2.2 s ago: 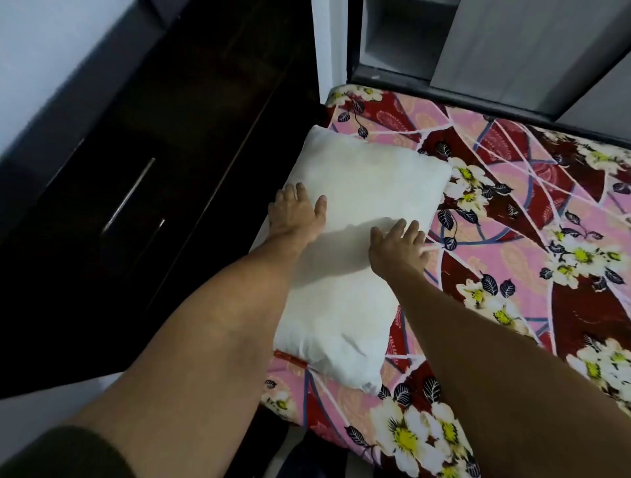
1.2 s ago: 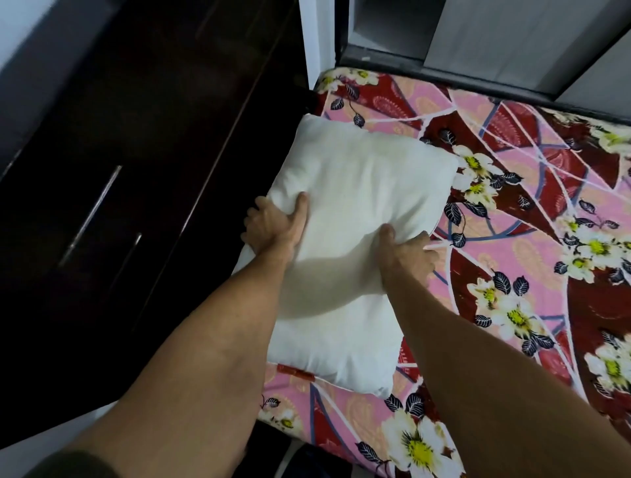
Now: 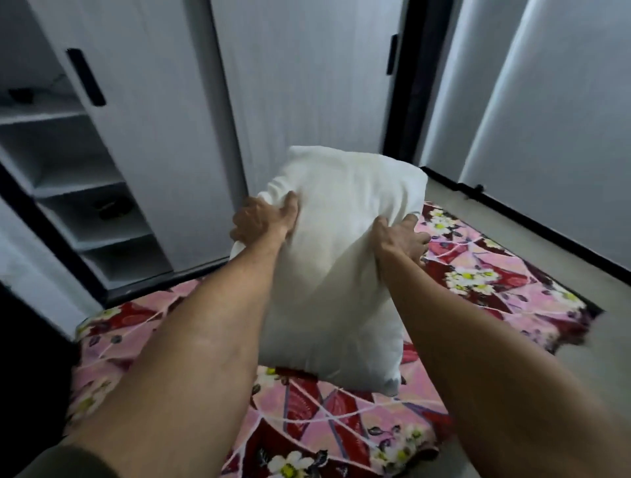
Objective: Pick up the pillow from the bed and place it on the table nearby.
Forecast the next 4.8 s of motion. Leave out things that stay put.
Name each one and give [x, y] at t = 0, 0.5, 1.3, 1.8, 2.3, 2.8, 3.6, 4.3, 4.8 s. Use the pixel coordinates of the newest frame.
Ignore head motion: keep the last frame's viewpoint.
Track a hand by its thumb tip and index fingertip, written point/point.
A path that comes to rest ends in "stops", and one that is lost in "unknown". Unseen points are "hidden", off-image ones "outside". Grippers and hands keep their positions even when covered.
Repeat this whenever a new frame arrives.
white pillow: [333, 266] [544, 281] outside outside outside outside outside outside outside
left hand: [293, 193]/[256, 209] [516, 183]/[454, 193] outside outside outside outside outside outside outside
right hand: [387, 215]/[410, 217] outside outside outside outside outside outside outside outside

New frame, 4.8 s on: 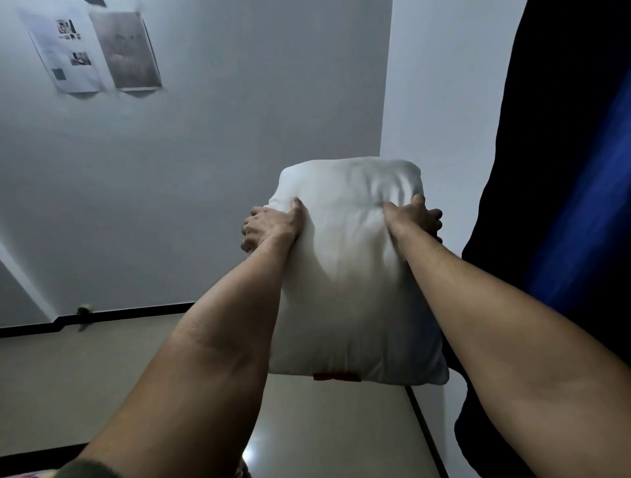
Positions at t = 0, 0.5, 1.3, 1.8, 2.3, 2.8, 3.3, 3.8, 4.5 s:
white pillow: [350, 266] [337, 232] [338, 212] [350, 209] [357, 221] [354, 230] stops
left hand: [294, 200]/[262, 222] [295, 180]/[270, 198] [306, 175]/[288, 190] [319, 182]/[303, 196] [328, 198]/[312, 210] [326, 208]/[310, 219] [327, 212]/[312, 223] [329, 196]/[313, 202] [299, 158]/[283, 156]
right hand: [393, 204]/[413, 200] [371, 184]/[388, 183] [365, 176]/[379, 173] [369, 177]/[382, 173] [372, 191]/[383, 186] [369, 200]/[379, 198] [369, 207]/[379, 208] [367, 196]/[378, 196] [314, 157]/[324, 157]

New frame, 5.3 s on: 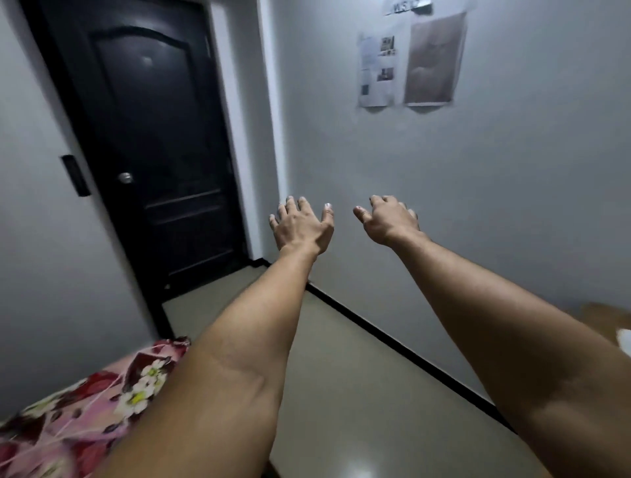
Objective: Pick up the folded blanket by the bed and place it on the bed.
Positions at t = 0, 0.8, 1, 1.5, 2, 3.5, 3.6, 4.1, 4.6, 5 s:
left hand: [326, 206]/[298, 199] [37, 273]/outside outside unknown
right hand: [357, 206]/[373, 205] [95, 247]/[123, 240] outside unknown

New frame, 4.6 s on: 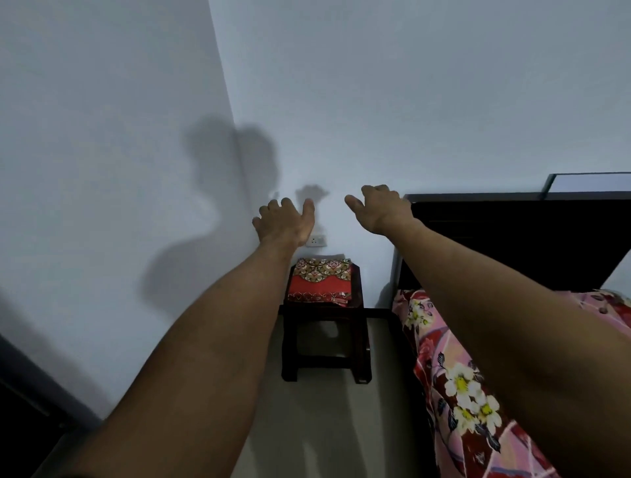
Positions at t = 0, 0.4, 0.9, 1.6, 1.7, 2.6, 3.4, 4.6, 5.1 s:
folded red patterned blanket: [320, 281] [320, 281] [320, 281] [320, 281] [320, 281] [320, 281] [323, 279] [322, 277] [322, 268]
left hand: [307, 202]/[284, 206] [317, 189]/[295, 195] [303, 192]/[286, 199] [298, 218]/[287, 224] [299, 223]/[289, 230] [306, 261]/[296, 268] [302, 271]/[291, 275] [304, 269]/[294, 277] [303, 260]/[293, 267]
right hand: [351, 196]/[368, 194] [350, 184]/[362, 184] [328, 190]/[339, 190] [317, 218]/[329, 222] [319, 224]/[330, 229] [332, 265]/[343, 269] [336, 273]/[352, 279] [332, 270]/[343, 279] [334, 261]/[342, 266]

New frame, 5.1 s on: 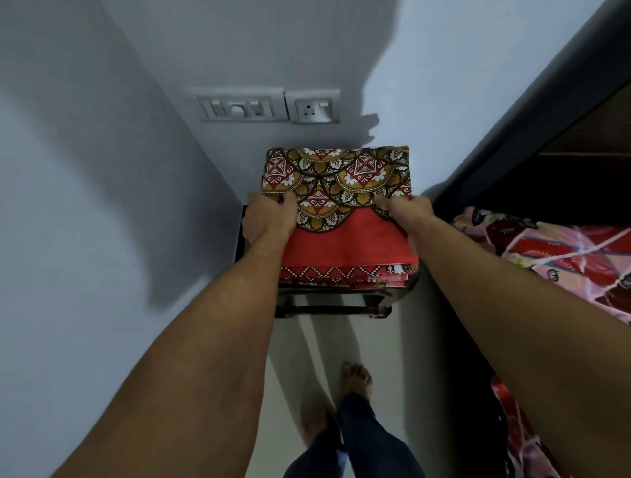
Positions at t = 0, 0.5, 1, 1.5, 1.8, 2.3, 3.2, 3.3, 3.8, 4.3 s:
folded red patterned blanket: [338, 216] [368, 174] [595, 41] hidden hidden hidden hidden hidden hidden hidden
left hand: [288, 190]/[267, 203] [283, 118]/[243, 134] outside unknown
right hand: [371, 199]/[387, 204] [432, 139]/[453, 154] outside unknown

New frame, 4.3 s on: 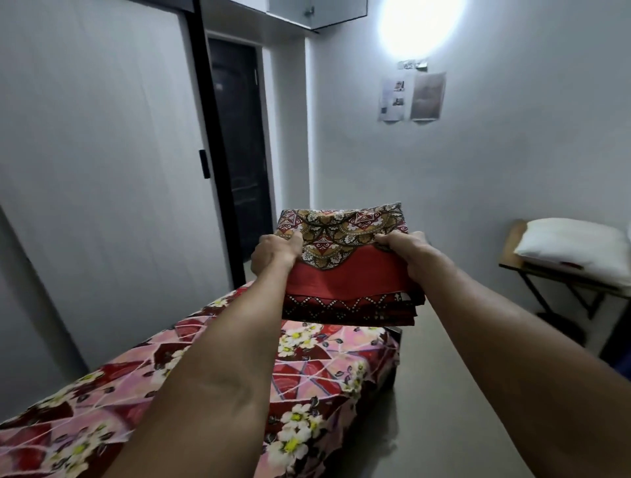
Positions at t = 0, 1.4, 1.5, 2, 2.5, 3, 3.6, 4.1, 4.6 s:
folded red patterned blanket: [345, 264] [458, 228] [455, 224] [452, 212] [468, 206] [487, 198] [470, 193] [442, 183] [419, 180]
left hand: [298, 230]/[274, 248] [421, 199]/[399, 209] [420, 195]/[398, 205] [423, 187]/[403, 197] [441, 184]/[421, 193] [458, 176]/[437, 186] [444, 175]/[424, 185] [420, 167]/[402, 176] [399, 166]/[384, 175]
right hand: [369, 236]/[387, 244] [490, 209]/[500, 219] [487, 206]/[497, 215] [482, 196]/[490, 205] [495, 191]/[504, 199] [512, 181]/[519, 189] [491, 179]/[497, 185] [460, 170]/[466, 174] [434, 167]/[438, 172]

